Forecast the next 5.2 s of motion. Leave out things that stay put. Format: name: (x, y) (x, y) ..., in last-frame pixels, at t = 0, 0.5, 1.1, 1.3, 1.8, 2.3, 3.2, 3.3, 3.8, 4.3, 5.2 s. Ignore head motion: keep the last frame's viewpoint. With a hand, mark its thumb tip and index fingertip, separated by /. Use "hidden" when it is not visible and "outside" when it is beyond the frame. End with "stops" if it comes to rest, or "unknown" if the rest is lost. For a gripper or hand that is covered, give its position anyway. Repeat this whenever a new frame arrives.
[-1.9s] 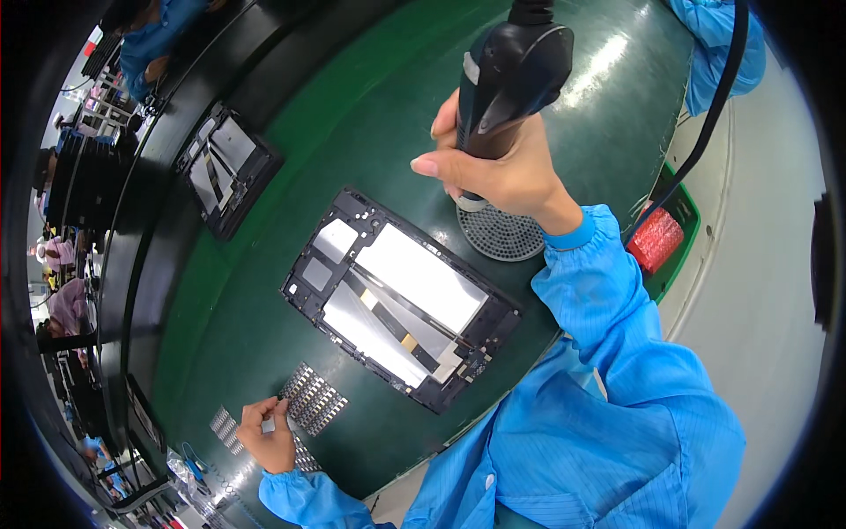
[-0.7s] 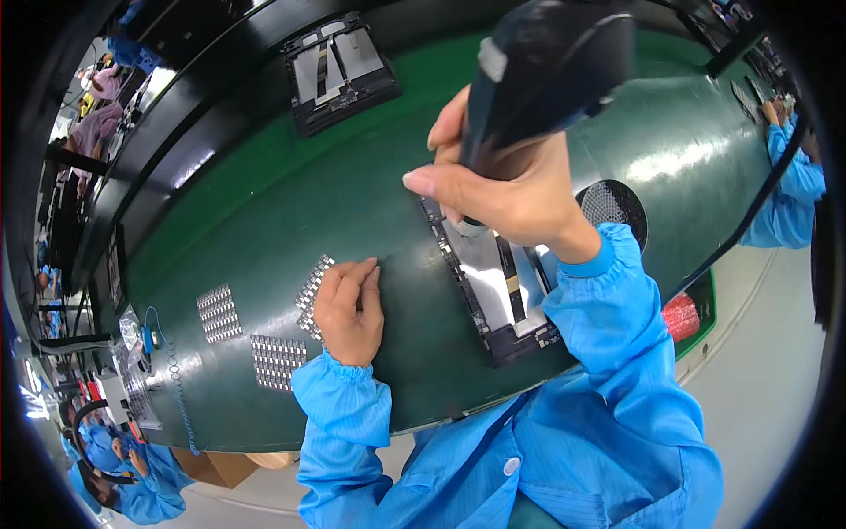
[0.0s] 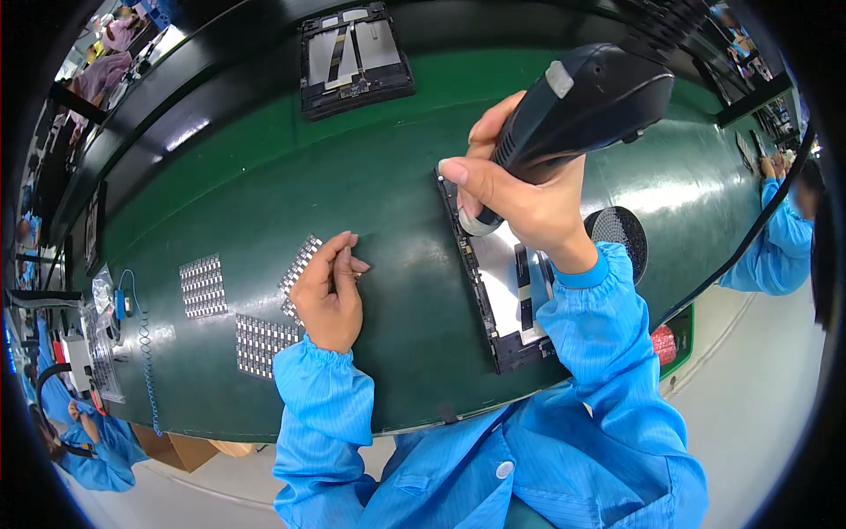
black electric screwdriver: (568, 119) (559, 127) (561, 142) (562, 138) (627, 137) (672, 211) (586, 208) (589, 200) (663, 190) (714, 197) (693, 177)
open tablet chassis: (513, 271) (513, 271) (513, 271) (513, 271) (513, 271) (509, 149) (471, 45) stops
open tablet chassis: (354, 60) (354, 60) (354, 60) (354, 60) (354, 60) (354, 60) (246, 90) (246, 88) (280, 162) (468, 246) (508, 234)
left hand: (342, 253)/(346, 238) (341, 259)/(355, 241) (341, 259)/(355, 240) (341, 260)/(356, 241) (369, 281)/(385, 261) (496, 256)/(496, 222) (230, 135)/(235, 103) (229, 124)/(229, 97) (231, 194)/(213, 154) (489, 364)/(496, 307) (487, 283)/(495, 270)
right hand: (448, 169)/(477, 133) (440, 182)/(469, 148) (433, 211)/(453, 170) (436, 207)/(460, 163) (509, 163)/(539, 82) (726, 246)/(606, 189) (556, 245)/(564, 187) (554, 230)/(574, 168) (669, 222)/(623, 175) (729, 220)/(676, 169) (704, 197)/(657, 164)

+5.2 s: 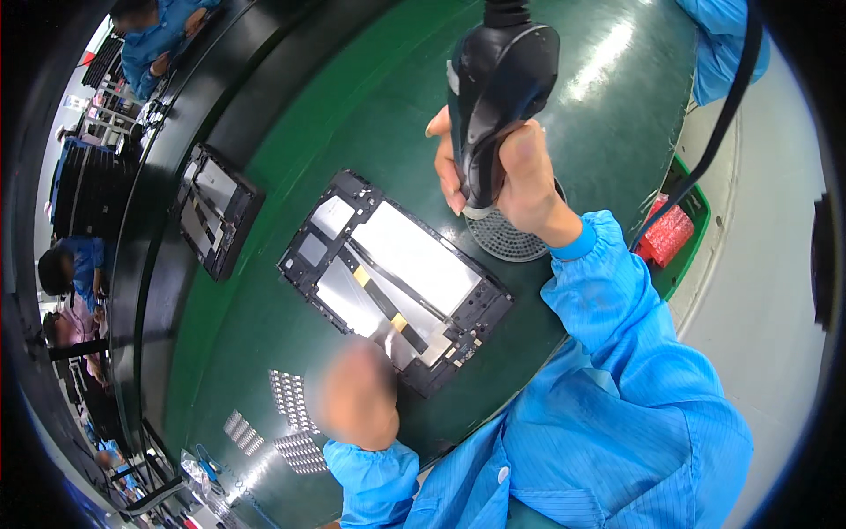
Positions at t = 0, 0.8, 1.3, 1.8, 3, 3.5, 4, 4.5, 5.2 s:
black electric screwdriver: (497, 103) (237, 308) (261, 253) (233, 275) (241, 315) (567, 127) (537, 141) (521, 148) (216, 257)
open tablet chassis: (394, 282) (385, 307) stops
panel of small circuit strips: (292, 401) (292, 401) (292, 401) (292, 401) (292, 401) (314, 394) (309, 396) stops
left hand: (369, 365)/(366, 354) (324, 311)/(321, 308) (330, 308)/(327, 309) (331, 309)/(330, 309) (328, 356)/(305, 346) (298, 409)/(280, 401) (285, 401)/(279, 404) (332, 394)/(329, 395) (383, 368)/(378, 365)
right hand: (524, 126)/(439, 132) (237, 368)/(225, 297) (255, 326)/(236, 285) (240, 339)/(219, 310) (262, 364)/(222, 295) (447, 206)/(465, 151) (432, 233)/(446, 186) (427, 238)/(438, 196) (230, 344)/(212, 311)

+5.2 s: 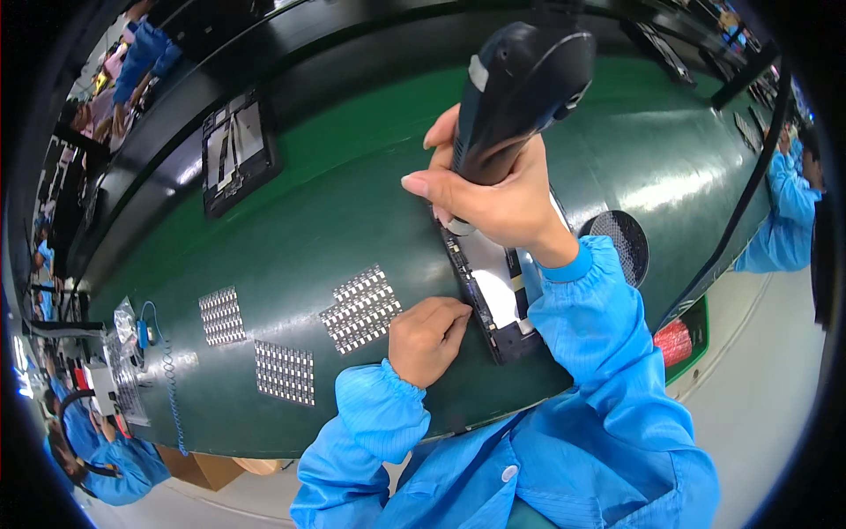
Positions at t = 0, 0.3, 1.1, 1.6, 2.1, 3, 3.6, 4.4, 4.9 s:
black electric screwdriver: (516, 106) (498, 113) (666, 136) (706, 218) (692, 210) (621, 169) (587, 164) (590, 241) (587, 246)
left hand: (462, 316)/(464, 310) (465, 316)/(465, 311) (457, 316)/(458, 308) (515, 340)/(519, 340) (504, 379)/(513, 379) (418, 326)/(428, 314) (429, 317)/(430, 304) (459, 313)/(453, 299) (456, 309)/(452, 297)
right hand: (416, 186)/(432, 141) (407, 187)/(423, 149) (526, 170)/(542, 109) (635, 220)/(656, 203) (625, 219)/(638, 204) (492, 232)/(517, 184) (469, 227)/(492, 184) (436, 301)/(457, 251) (435, 300)/(459, 253)

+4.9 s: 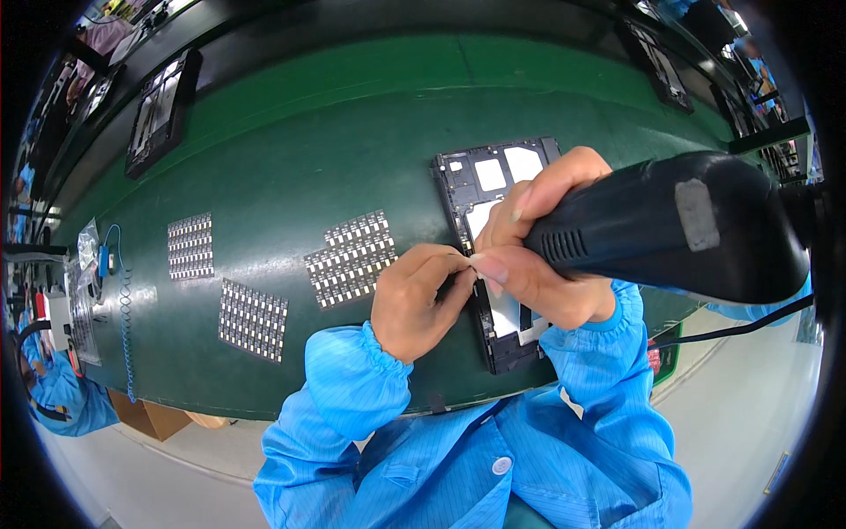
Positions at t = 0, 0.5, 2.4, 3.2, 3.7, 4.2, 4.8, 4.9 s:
black electric screwdriver: (661, 227) (606, 124) hidden hidden (644, 226) (592, 240) (610, 223) (625, 214)
open tablet chassis: (509, 247) (509, 247) (390, 24) (370, 25) stops
open tablet chassis: (657, 66) (657, 66) (657, 66) (657, 66) (657, 66) (679, 79) (613, 67) (601, 88)
left hand: (465, 276)/(464, 262) (418, 256)/(432, 237) (378, 87)/(374, 77) (557, 288)/(551, 235) (523, 194)/(525, 153) (605, 100)/(602, 62) (534, 72)/(564, 55) (509, 106)/(543, 83)
right hand: (476, 254)/(529, 204) (458, 177)/(491, 130) unknown

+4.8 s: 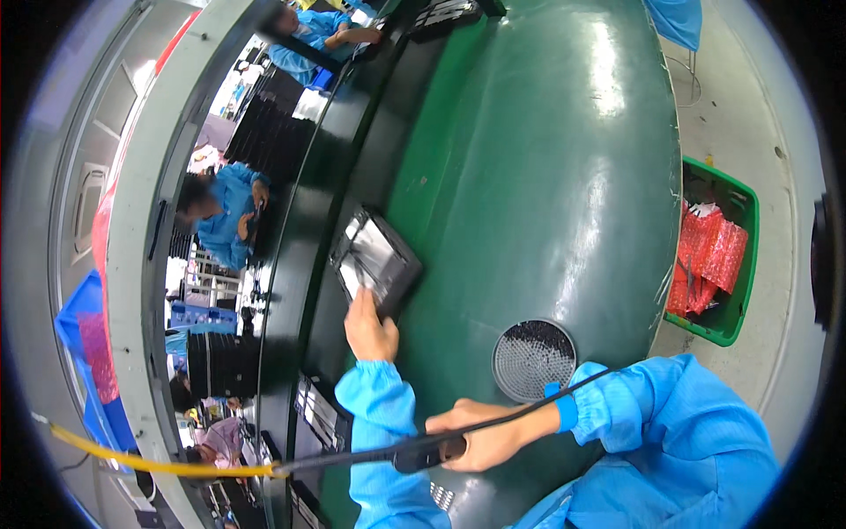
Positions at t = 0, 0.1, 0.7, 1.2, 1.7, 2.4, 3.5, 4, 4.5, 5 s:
black electric screwdriver: (430, 451) (428, 441) (479, 314) (493, 332) (489, 333) (479, 372) (487, 349) (483, 374) (472, 391) (395, 464)
open tablet chassis: (375, 261) (387, 304) (476, 445) (469, 426) (477, 431) stops
left hand: (383, 316)/(371, 286) (398, 364)/(384, 337) (538, 489)/(507, 482) (518, 477)/(512, 469) (473, 484)/(469, 477) (434, 487)/(431, 484) (462, 477)/(459, 474) (457, 474)/(453, 470) (433, 446)/(432, 441) (437, 442)/(436, 438)
right hand: (442, 462)/(444, 445) (437, 464)/(431, 446) (449, 376)/(463, 361) (459, 382)/(458, 355) (458, 384)/(455, 361) (447, 400)/(441, 376) (457, 389)/(455, 366) (462, 393)/(459, 368) (457, 398)/(449, 375) (399, 459)/(386, 440)

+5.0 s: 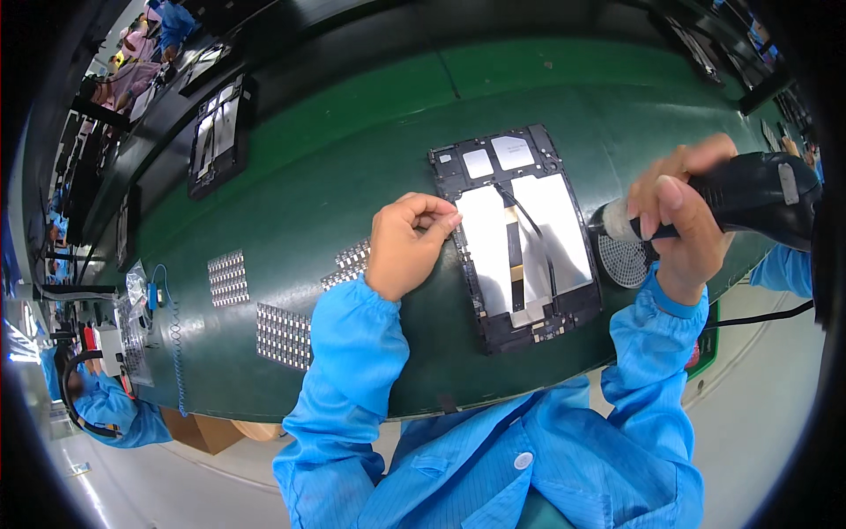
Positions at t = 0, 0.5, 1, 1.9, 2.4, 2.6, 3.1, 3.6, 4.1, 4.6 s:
black electric screwdriver: (734, 198) (638, 126) (615, 145) (625, 109) (533, 102) (541, 105) (600, 119) (554, 115) (548, 117) (531, 125)
left hand: (456, 218)/(452, 212) (462, 243)/(455, 225) (467, 254)/(463, 240) (419, 236)/(420, 229) (425, 225)/(424, 217) (434, 226)/(432, 220) (455, 221)/(450, 214) stops
right hand: (665, 189)/(695, 162) (474, 178)/(514, 132) (437, 204)/(467, 162) (479, 163)/(511, 125) (455, 161)/(466, 132) (457, 156)/(470, 136) (452, 173)/(478, 139) (427, 172)/(449, 138) (434, 168)/(459, 137) (423, 180)/(443, 148)

